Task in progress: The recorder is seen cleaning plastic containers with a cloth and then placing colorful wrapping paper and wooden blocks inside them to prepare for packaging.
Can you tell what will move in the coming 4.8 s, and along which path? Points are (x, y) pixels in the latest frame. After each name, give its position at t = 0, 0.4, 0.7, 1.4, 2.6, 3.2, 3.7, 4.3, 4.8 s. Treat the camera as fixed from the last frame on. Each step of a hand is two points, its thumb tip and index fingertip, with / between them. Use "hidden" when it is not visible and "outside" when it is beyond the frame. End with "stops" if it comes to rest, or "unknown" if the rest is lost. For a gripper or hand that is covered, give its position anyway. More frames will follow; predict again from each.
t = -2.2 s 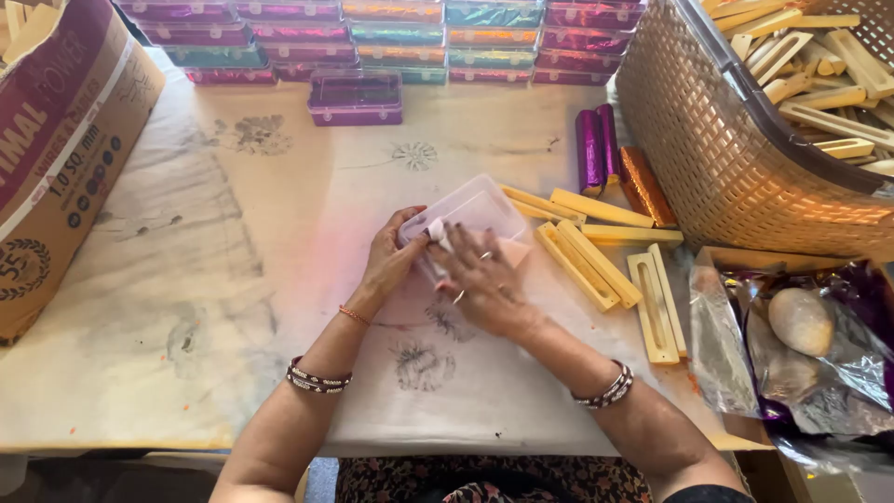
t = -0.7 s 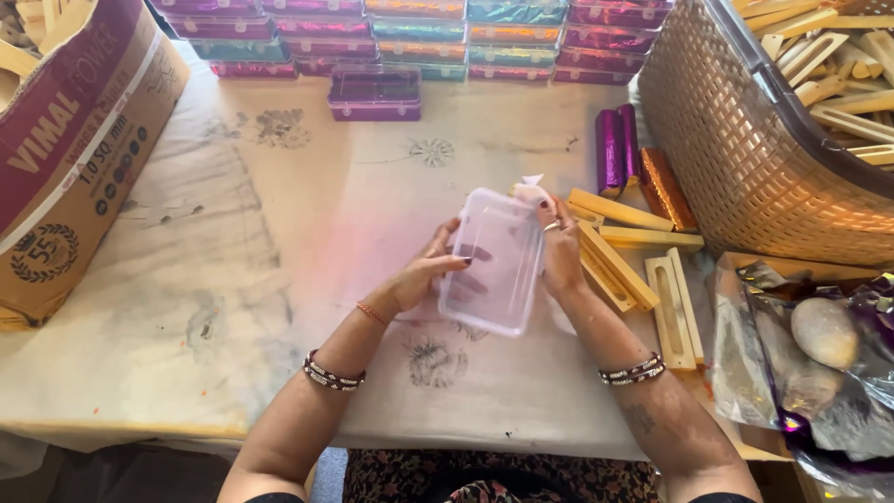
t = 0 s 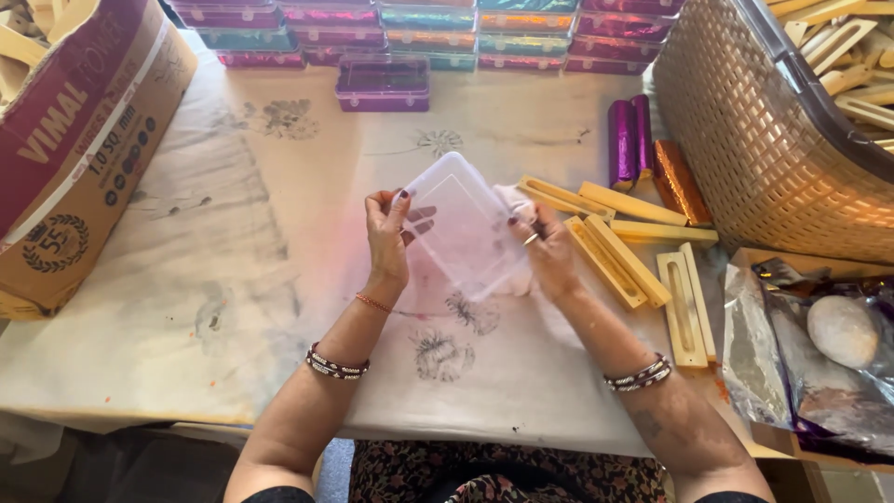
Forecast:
clear plastic container: (461, 226) (492, 239) (493, 224) (518, 228) (487, 207) (480, 207) (478, 208) stops
small white cloth: (518, 224) (557, 198) (457, 244) (482, 237) (551, 217) (538, 217) stops
left hand: (403, 195)/(396, 194) (445, 235)/(428, 174) (453, 253)/(430, 176) (488, 269)/(486, 212) (448, 215)/(421, 181) (265, 298)/(206, 274) (259, 320)/(183, 314) (225, 320)/(154, 322) (227, 308)/(188, 285)
right hand: (509, 224)/(505, 208) (547, 196)/(548, 196) (463, 273)/(462, 254) (464, 274)/(453, 241) (530, 210)/(537, 195) (526, 206)/(527, 191) (525, 206)/(526, 196) stops

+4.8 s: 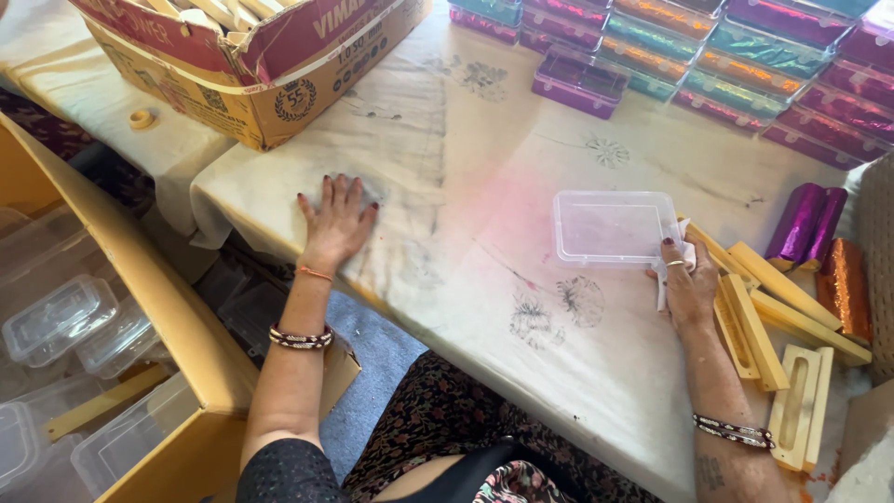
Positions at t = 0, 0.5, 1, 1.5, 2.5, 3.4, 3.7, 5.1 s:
left hand: (374, 207)/(355, 177) (392, 250)/(358, 204) (419, 252)/(385, 210) (387, 286)/(388, 254) (392, 229)/(391, 225) unknown

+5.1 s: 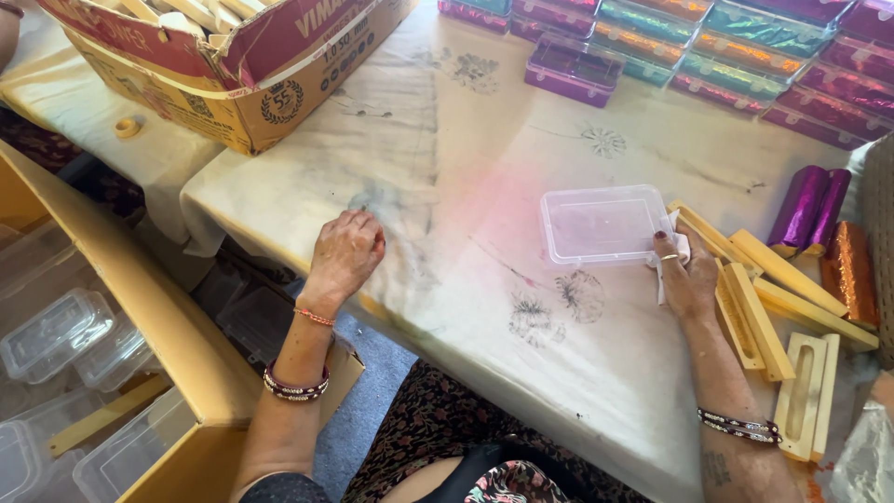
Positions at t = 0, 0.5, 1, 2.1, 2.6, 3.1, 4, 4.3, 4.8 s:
left hand: (380, 240)/(376, 236) (375, 227)/(374, 225) (379, 225)/(377, 226) (375, 222)/(371, 218) (375, 230)/(373, 224) (375, 235)/(370, 225) outside outside (691, 487)/(777, 491)

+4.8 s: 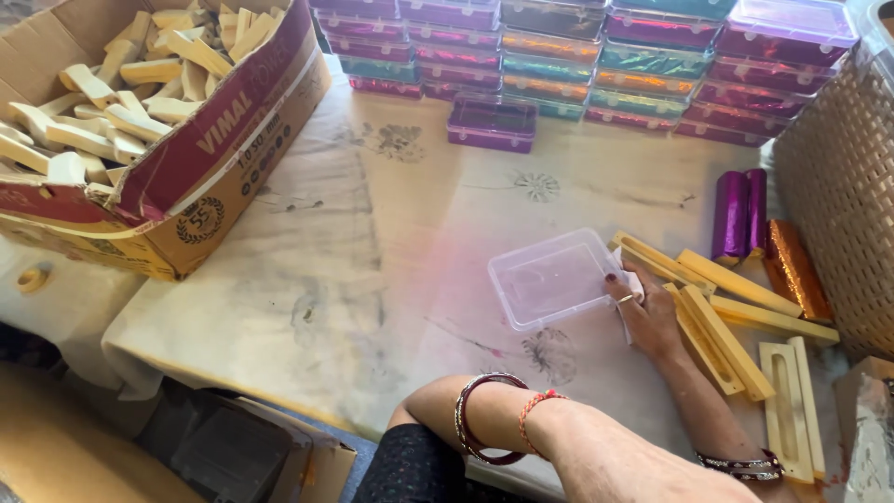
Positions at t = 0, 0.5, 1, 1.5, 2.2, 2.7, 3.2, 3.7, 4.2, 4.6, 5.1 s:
clear plastic container: (553, 278) (552, 275) (575, 263) (538, 271) (538, 276) (559, 283) (591, 272) (599, 293) (587, 295) (584, 286) (597, 275)
small white cloth: (627, 284) (625, 283) (625, 283) hidden hidden (631, 275) (676, 268) (561, 293) (587, 288) (600, 282) (573, 300)
left hand: outside (516, 483)/(585, 465) (521, 321)/(530, 287) (746, 412)/(763, 370) (760, 434)/(791, 383) (565, 253)/(560, 209) (551, 272)/(548, 249) (555, 294)/(560, 268) (546, 271)/(552, 261) (548, 265)/(554, 256) (551, 274)/(558, 260)
right hand: (611, 280)/(616, 264) (609, 280)/(611, 265) (608, 284)/(612, 267) (624, 278)/(625, 263) (627, 271)/(624, 258) (622, 270)/(621, 258) (676, 259)/(676, 255) (543, 311)/(545, 267) (592, 306)/(592, 277) (596, 287)/(600, 256) (548, 313)/(563, 263)

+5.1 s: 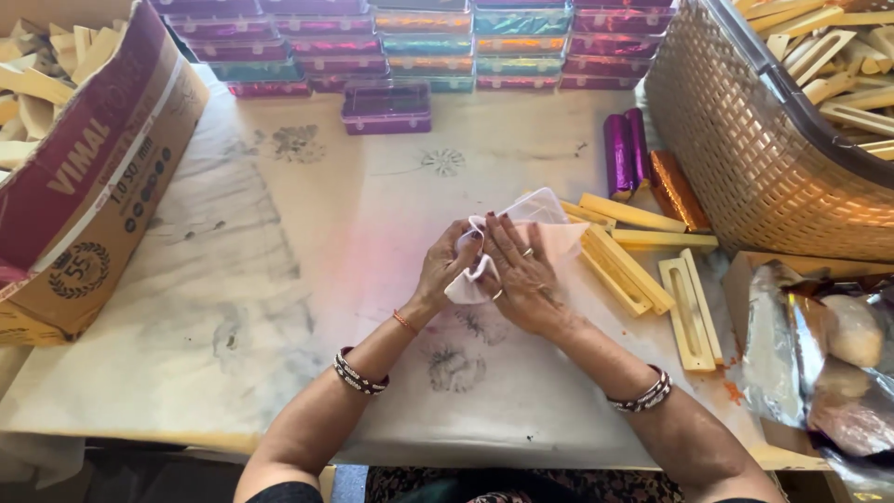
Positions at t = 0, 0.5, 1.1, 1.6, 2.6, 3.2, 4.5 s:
clear plastic container: (520, 231) (500, 246) (501, 270) (474, 219) (492, 231) (492, 275) (502, 247)
small white cloth: (503, 258) (536, 213) (531, 210) (537, 220) (555, 207) (532, 214) (524, 224)
left hand: (477, 239)/(482, 224) (449, 219)/(462, 214) (448, 229)/(464, 228) (424, 213)/(426, 201) (460, 232)/(459, 210) (478, 249)/(452, 201) (474, 257)/(456, 216)
right hand: (483, 277)/(486, 226) (554, 209)/(549, 192) (560, 201)/(523, 203) (549, 220)/(540, 212) (557, 208)/(552, 191) (552, 213)/(524, 206) (507, 254)/(511, 220)

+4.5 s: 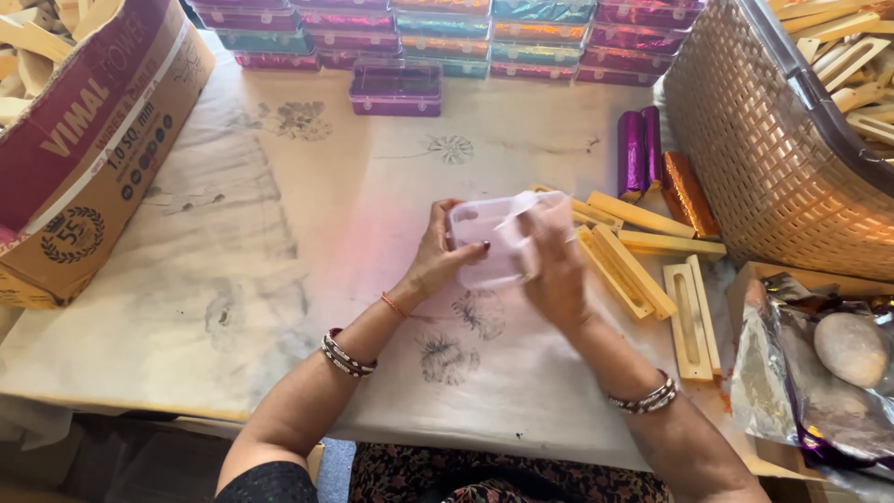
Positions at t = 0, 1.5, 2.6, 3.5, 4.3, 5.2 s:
clear plastic container: (508, 240) (516, 236) (506, 217) (437, 173) (498, 226) (480, 218)
small white cloth: (535, 218) (568, 191) (549, 236) (517, 248) hidden hidden
left hand: (480, 248)/(464, 205) (486, 243)/(478, 208) (456, 213)/(451, 202) (421, 194)/(412, 181) (437, 209)/(450, 172) (466, 225)/(419, 171)
right hand: (514, 247)/(522, 212) (566, 205)/(572, 175) (580, 202)/(552, 191) (511, 241)/(515, 222) (565, 202)/(541, 193) (520, 235)/(517, 214)

